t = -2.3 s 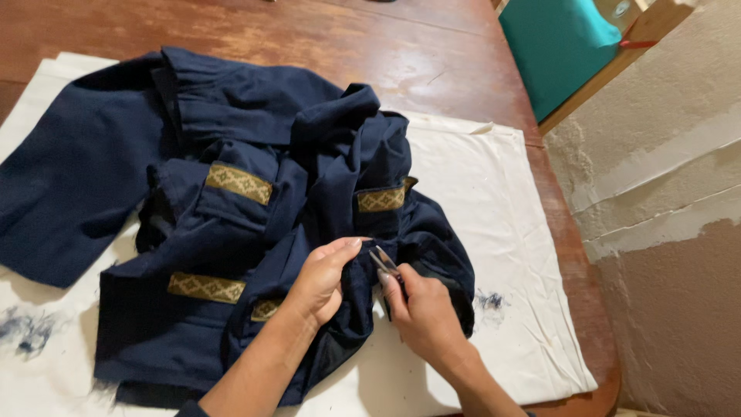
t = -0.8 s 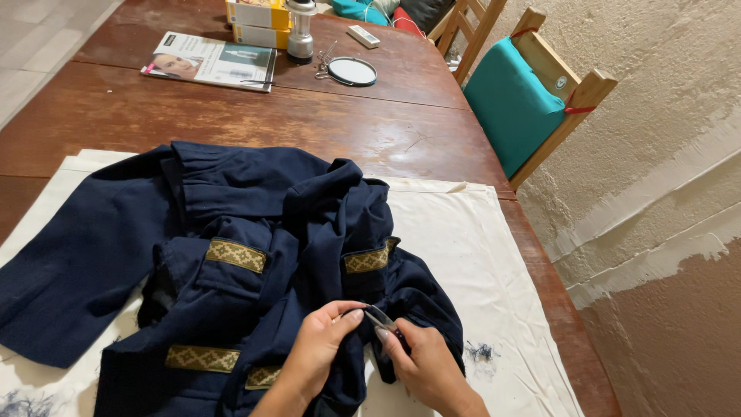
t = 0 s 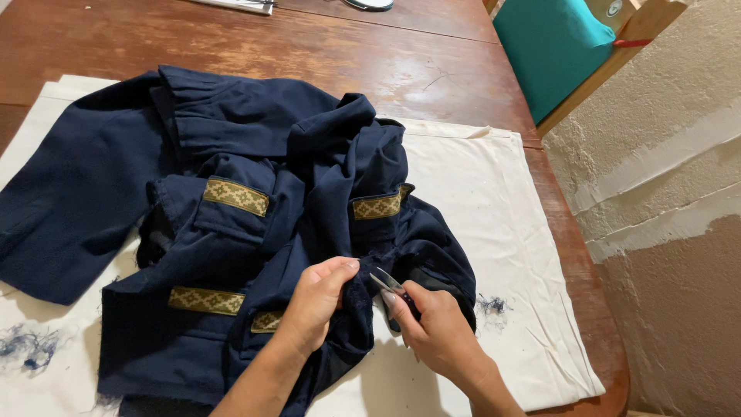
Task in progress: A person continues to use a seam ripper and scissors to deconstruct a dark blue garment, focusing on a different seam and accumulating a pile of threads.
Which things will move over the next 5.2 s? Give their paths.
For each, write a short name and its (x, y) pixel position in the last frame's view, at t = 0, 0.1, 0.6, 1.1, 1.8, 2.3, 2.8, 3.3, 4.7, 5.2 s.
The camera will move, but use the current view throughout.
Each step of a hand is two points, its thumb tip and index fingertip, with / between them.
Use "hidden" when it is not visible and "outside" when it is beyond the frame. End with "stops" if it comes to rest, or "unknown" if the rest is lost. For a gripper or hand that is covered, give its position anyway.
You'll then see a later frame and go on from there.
small metal thread snips: (391, 286) (389, 288) (388, 285) (386, 281) (397, 258) (391, 253) (394, 253) (410, 246) (416, 249) (428, 290)
left hand: (357, 264)/(365, 269) (357, 265)/(367, 265) (354, 263)/(371, 257) (355, 266)/(372, 256) (362, 268)/(373, 266) (363, 326)/(351, 327) (353, 318)/(352, 313) (347, 299)/(369, 281) (377, 306)/(364, 324) (361, 283)/(357, 310)
right hand: (388, 297)/(400, 321) (386, 297)/(400, 322) (384, 295)/(398, 320) (380, 291)/(399, 321) (382, 277)/(380, 254) (379, 269)/(375, 264) (384, 268)/(373, 261) (396, 260)/(396, 267) (399, 263)/(425, 274) (428, 309)/(424, 320)

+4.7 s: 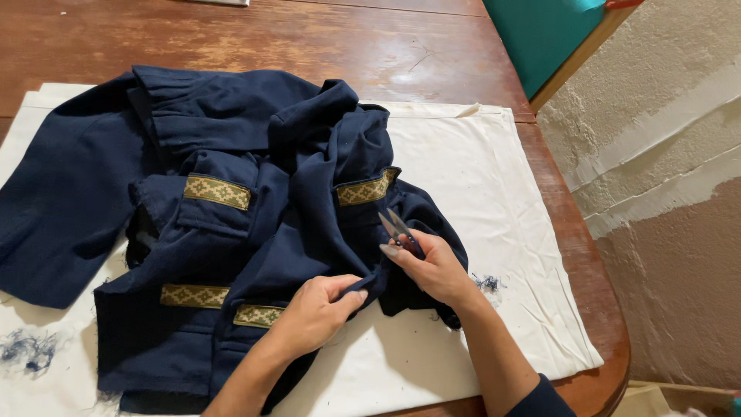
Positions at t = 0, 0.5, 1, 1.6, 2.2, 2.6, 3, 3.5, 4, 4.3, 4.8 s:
small metal thread snips: (401, 233) (414, 273) (387, 293) (381, 288) (394, 280) (382, 284) stops
left hand: (364, 292)/(351, 310) (347, 270)/(344, 297) (352, 295)/(369, 276) (344, 280)/(365, 292) (337, 275)/(363, 274) (339, 275)/(366, 275) (338, 275)/(366, 273) (337, 276)/(363, 269) stops
right hand: (385, 248)/(411, 257) (415, 292)/(412, 303) (384, 304)/(400, 317) (378, 299)/(393, 315) (390, 291)/(402, 314) (378, 295)/(393, 313) (376, 294)/(397, 312) (375, 294)/(391, 312) stops

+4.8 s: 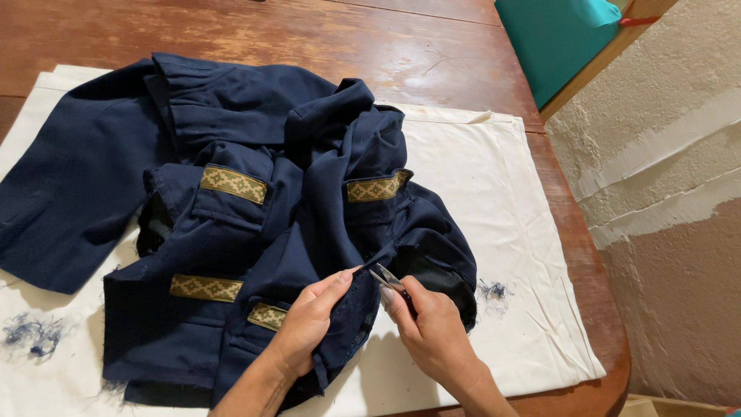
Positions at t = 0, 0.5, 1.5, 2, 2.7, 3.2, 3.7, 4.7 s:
small metal thread snips: (391, 281) (395, 282) (390, 279) (386, 291) (385, 291) (439, 245) (387, 287) (386, 286)
left hand: (350, 274)/(374, 268) (349, 271)/(359, 293) (351, 272)/(370, 288) stops
right hand: (386, 293)/(402, 311) (394, 292)/(401, 314) (387, 290)/(398, 311) (382, 303)/(393, 320) (380, 302)/(396, 320) (440, 251)/(436, 272) (383, 299)/(395, 316) (380, 296)/(395, 317)

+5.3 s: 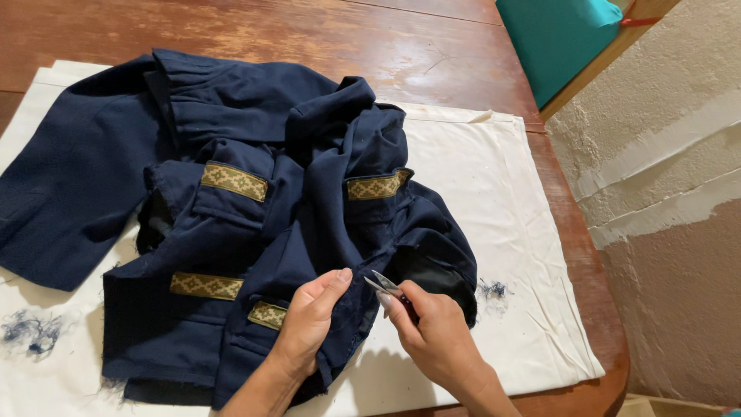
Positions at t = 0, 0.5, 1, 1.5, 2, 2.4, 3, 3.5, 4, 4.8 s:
small metal thread snips: (387, 287) (386, 285) (386, 282) (378, 306) (387, 288) (388, 288) (384, 287) (393, 281) (382, 286) (384, 283)
left hand: (350, 271)/(365, 284) (352, 272)/(369, 285) (350, 271)/(356, 293) (351, 272)/(364, 289) (361, 287)/(369, 279) (362, 286)/(369, 279) (361, 286)/(369, 279) (353, 279)/(359, 281) (356, 283)/(359, 279) (358, 286)/(358, 280)
right hand: (383, 299)/(393, 317) (381, 296)/(394, 316) (382, 295)/(397, 312) (377, 319)/(400, 333) (387, 301)/(401, 317) (387, 300)/(406, 317) (383, 299)/(393, 315) (392, 292)/(408, 313) (380, 299)/(394, 315) (382, 295)/(396, 313)

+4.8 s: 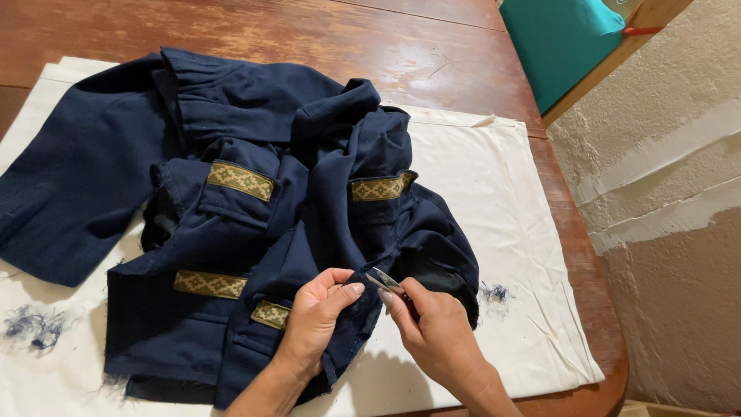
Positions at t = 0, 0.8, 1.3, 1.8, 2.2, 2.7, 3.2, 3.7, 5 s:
small metal thread snips: (388, 284) (389, 282) (391, 279) (394, 281) (393, 278) (391, 276) (387, 275) (392, 276) (384, 300)
left hand: (361, 287)/(361, 281) (360, 283)/(364, 277) (365, 291)/(365, 285) (363, 288)/(371, 273) (363, 288)/(372, 272) (362, 286)/(371, 271) (353, 274)/(368, 273) (346, 274)/(347, 288) (348, 272)/(345, 293)
right hand: (385, 296)/(399, 314) (385, 292)/(406, 314) (388, 289)/(406, 307) (394, 293)/(407, 311) (391, 290)/(404, 308) (389, 289)/(404, 306) (385, 286)/(402, 305) (390, 287)/(408, 309) (383, 312)/(401, 322)

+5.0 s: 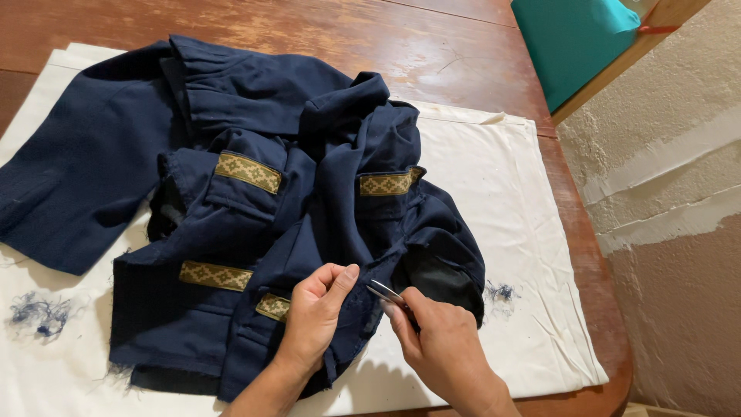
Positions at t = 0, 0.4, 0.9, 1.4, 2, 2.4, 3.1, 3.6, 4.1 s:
small metal thread snips: (390, 297) (390, 296) (383, 285) (428, 263) (395, 292) (393, 290) (395, 291) (393, 288) (430, 259)
left hand: (354, 267)/(351, 289) (355, 268)/(347, 291) (353, 267)/(344, 291) (353, 264)/(340, 297) (363, 272)/(364, 299) (361, 272)/(363, 299) (361, 272)/(362, 297) (363, 273)/(372, 290) (362, 277)/(371, 285)
right hand: (389, 308)/(407, 319) (389, 308)/(408, 321) (380, 296)/(400, 318) (428, 277)/(439, 296) (394, 303)/(415, 320) (391, 303)/(408, 318) (394, 302)/(409, 318) (389, 299)/(402, 316) (424, 269)/(436, 293)

